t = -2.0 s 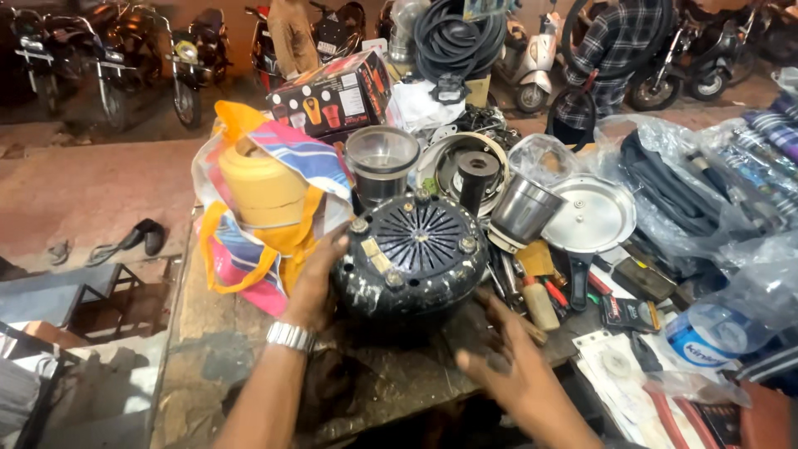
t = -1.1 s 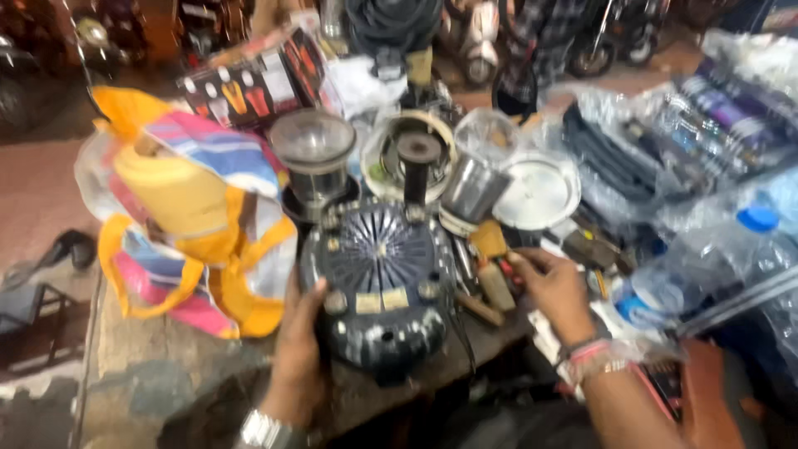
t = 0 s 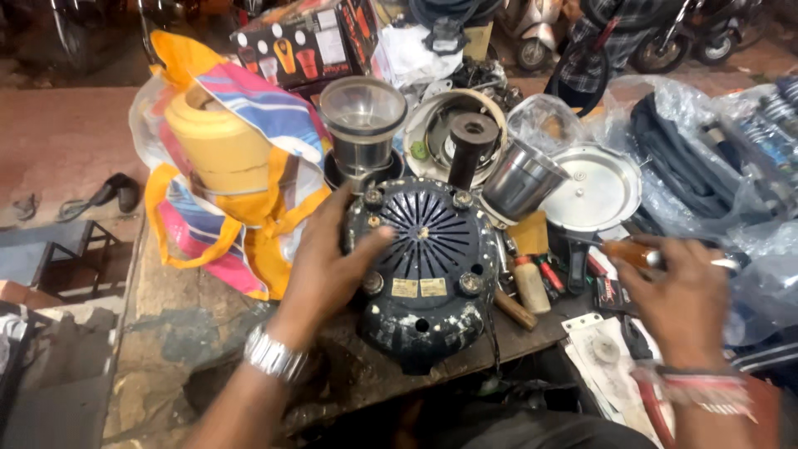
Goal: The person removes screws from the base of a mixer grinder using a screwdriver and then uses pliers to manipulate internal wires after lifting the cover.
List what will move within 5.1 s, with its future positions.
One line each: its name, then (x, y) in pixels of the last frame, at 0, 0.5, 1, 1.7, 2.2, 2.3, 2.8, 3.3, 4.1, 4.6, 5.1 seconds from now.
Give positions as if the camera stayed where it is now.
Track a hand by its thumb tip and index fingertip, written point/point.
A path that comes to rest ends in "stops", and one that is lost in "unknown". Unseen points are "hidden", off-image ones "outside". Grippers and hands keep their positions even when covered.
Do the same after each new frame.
black mixer grinder base: (420, 269) (417, 310) (414, 325) (417, 324) (415, 316) (417, 312) (411, 294) (393, 294) (398, 301) stops
orange-handled screwdriver: (636, 256) (773, 355) outside outside outside outside (482, 284) (438, 307) (444, 261) (450, 263) (410, 275)
left hand: (389, 240)/(349, 187) (415, 314)/(377, 229) (419, 329)/(381, 230) (423, 329)/(384, 224) (418, 315)/(382, 215) (417, 313)/(383, 214) (404, 269)/(381, 205) (446, 339)/(454, 316) (457, 325)/(444, 310) (461, 333)/(440, 310) (442, 344)/(436, 331)
right hand: (617, 269)/(640, 250) outside/(790, 317) (703, 421)/(586, 428) (544, 420)/(517, 411) outside/(463, 433) (506, 445)/(456, 422) (482, 329)/(491, 275) (442, 332)/(401, 257) (450, 263)/(418, 179) (453, 243)/(451, 183) (415, 303)/(331, 216)

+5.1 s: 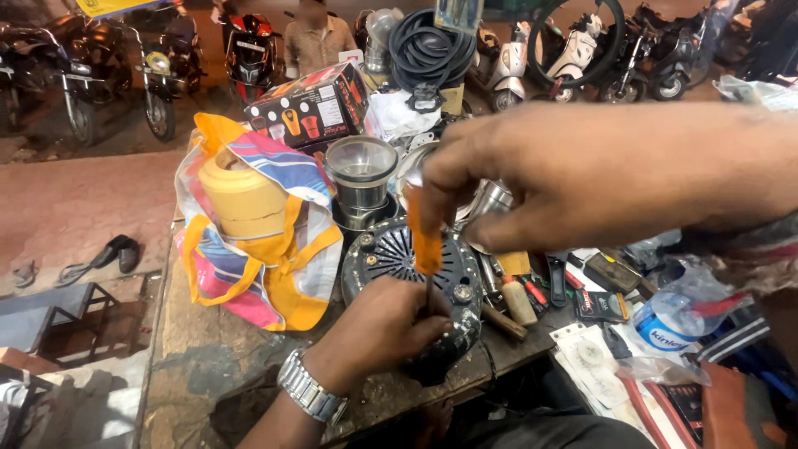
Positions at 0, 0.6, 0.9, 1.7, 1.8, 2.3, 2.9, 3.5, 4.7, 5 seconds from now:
black mixer grinder base: (411, 294) (408, 289) (408, 290) (410, 294) (410, 292) (413, 290) (417, 286) (420, 289) (420, 326) (428, 334)
orange-handled screwdriver: (426, 243) (476, 183) (498, 160) (486, 171) (487, 180) (481, 183) (488, 189) (524, 180) (698, 325) (678, 331)
left hand: (448, 327)/(442, 317) (445, 327)/(441, 309) (473, 256)/(473, 235) (478, 256)/(478, 244) (479, 259)/(479, 245) (481, 256)/(469, 248) (483, 257)/(479, 250) (490, 367)/(443, 261) (444, 378)/(450, 336) (463, 378)/(460, 351)
right hand: (432, 258)/(372, 212) (486, 156)/(475, 123) (503, 131)/(493, 101) (478, 142)/(474, 110) (474, 152)/(476, 117) (469, 163)/(477, 124) (467, 157)/(501, 121) (504, 196)/(497, 129) (682, 367)/(693, 310) (664, 328)/(662, 295)

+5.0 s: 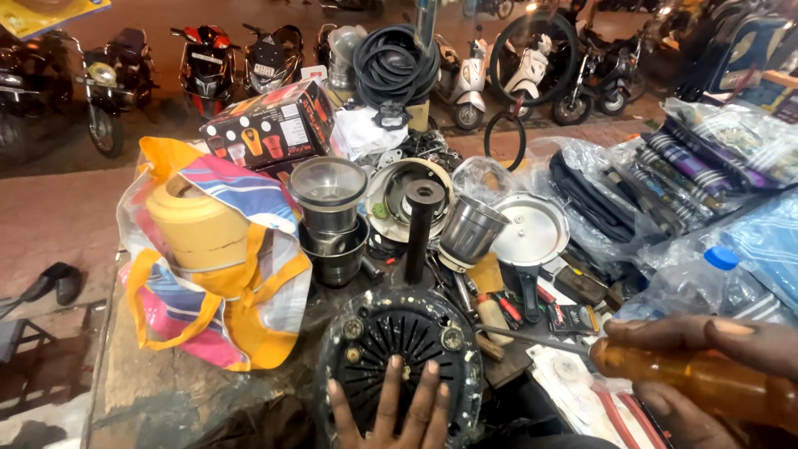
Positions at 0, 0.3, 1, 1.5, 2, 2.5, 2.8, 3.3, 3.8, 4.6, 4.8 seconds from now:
black mixer grinder base: (401, 369) (410, 367) (408, 361) (395, 348) (423, 365) (429, 368) (427, 369) (427, 368) (424, 365) (389, 325) (388, 320)
orange-handled screwdriver: (648, 364) (612, 356) (537, 326) (493, 199) (527, 319) (502, 344) (481, 322) (500, 430) (400, 421) (608, 292) hidden
left hand: (440, 415)/(435, 386) (458, 424)/(449, 394) (448, 408)/(445, 380) (436, 401)/(444, 357) (480, 416)/(474, 390) (483, 425)/(477, 398) (487, 411)/(481, 398) (490, 413)/(486, 392) (478, 413)/(477, 392) (434, 419)/(439, 318) (438, 415)/(439, 312)
right hand: (635, 361)/(631, 328) (627, 324)/(629, 280) (527, 343)/(523, 302) (482, 222)/(481, 189) (556, 325)/(582, 281) (504, 361)/(507, 324) (470, 346)/(470, 295) (560, 426)/(526, 409) (410, 448)/(406, 419) (596, 288)/(611, 276) (549, 324)/(552, 312)

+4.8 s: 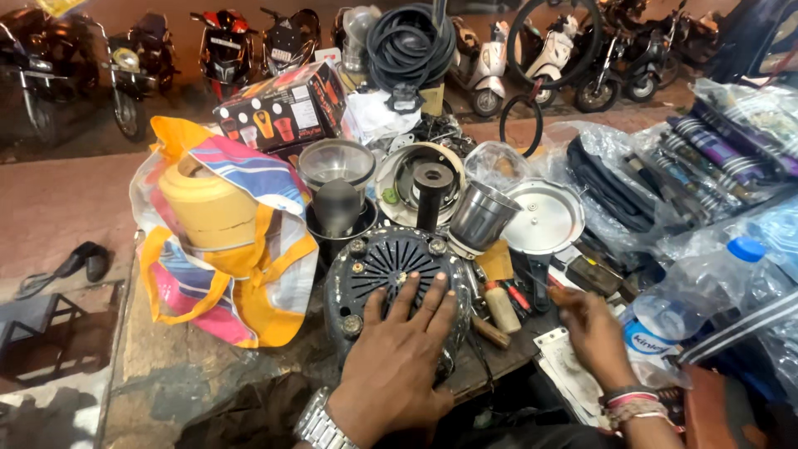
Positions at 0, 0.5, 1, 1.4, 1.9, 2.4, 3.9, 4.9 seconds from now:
black-handled screwdriver with amber collar: hidden hidden (532, 303) (572, 286) (580, 225) (479, 221) (485, 246) (492, 243)
left hand: (444, 394)/(448, 294) (441, 393)/(449, 293) (440, 393)/(451, 291) (441, 386)/(452, 286) (448, 384)/(443, 278) (449, 385)/(441, 277) (448, 387)/(446, 292) (449, 381)/(448, 290)
right hand: (565, 312)/(569, 300) (527, 328)/(525, 296) (535, 323)/(547, 297) (584, 290)/(596, 277) (569, 229)/(612, 145) (467, 235)/(473, 166) (485, 271)/(468, 226) (501, 179)/(479, 169)

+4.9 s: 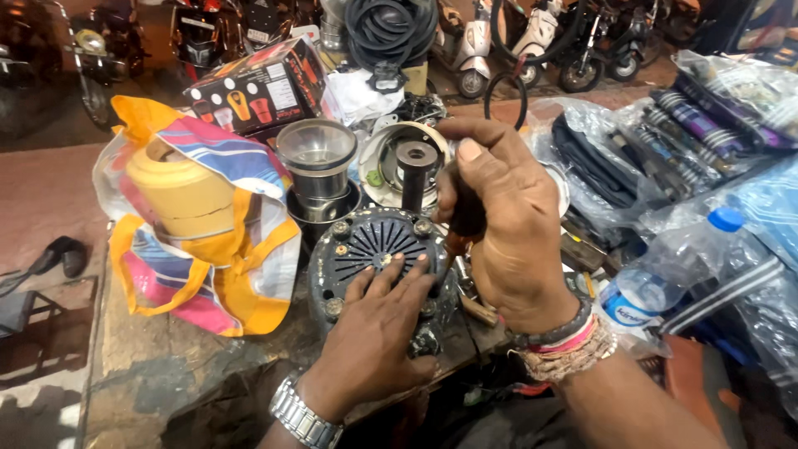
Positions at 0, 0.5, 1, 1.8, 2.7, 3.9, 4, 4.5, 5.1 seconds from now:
black mixer grinder base: (383, 281) (382, 278) (381, 281) (380, 292) (393, 293) (375, 289) (368, 289) stops
black-handled screwdriver with amber collar: (464, 222) (458, 214) (445, 219) (446, 208) (464, 207) (467, 162) (499, 137) (441, 198) (448, 193)
left hand: (430, 364)/(426, 274) (427, 363)/(424, 272) (434, 356)/(420, 266) (457, 269)/(447, 255) (464, 264)/(448, 248) (339, 354)/(388, 288) (320, 346)/(378, 290) (441, 270)/(443, 257) (444, 271)/(448, 256)
right hand: (471, 156)/(449, 147) (460, 152)/(449, 157) (437, 147)/(426, 156) (435, 230)/(422, 209) (434, 203)/(449, 168) (437, 168)/(427, 95) (474, 148)/(469, 84) (418, 197)/(415, 151) (436, 201)/(411, 154)

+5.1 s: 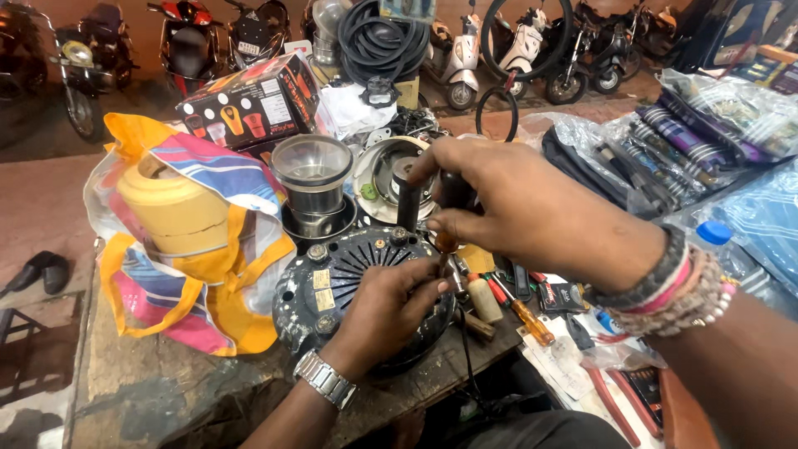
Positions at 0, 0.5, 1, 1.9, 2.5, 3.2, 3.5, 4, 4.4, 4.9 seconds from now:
black mixer grinder base: (363, 302) (368, 297) (371, 298) (344, 296) (357, 300) (366, 305) (369, 305) (368, 307) (368, 306) (364, 301)
black-handled screwdriver with amber collar: (450, 212) (457, 212) (458, 220) (452, 226) (448, 231) (457, 224) (458, 224) (457, 220) (455, 219) (440, 204)
left hand: (444, 288)/(448, 272) (448, 288)/(449, 272) (450, 294)/(452, 274) (428, 296)/(425, 281) (440, 293)/(440, 282) (459, 279)/(449, 269) (463, 277)/(453, 271) (464, 275)/(448, 268) (459, 273)/(447, 266) (453, 268)/(442, 264)
right hand: (438, 220)/(413, 173) (440, 215)/(420, 170) (456, 155)/(449, 158) (431, 165)/(416, 174) (426, 243)/(422, 227) (446, 214)/(452, 202) (454, 197)/(470, 166) (456, 209)/(449, 208) (445, 222)/(434, 212) (428, 202)/(416, 169)

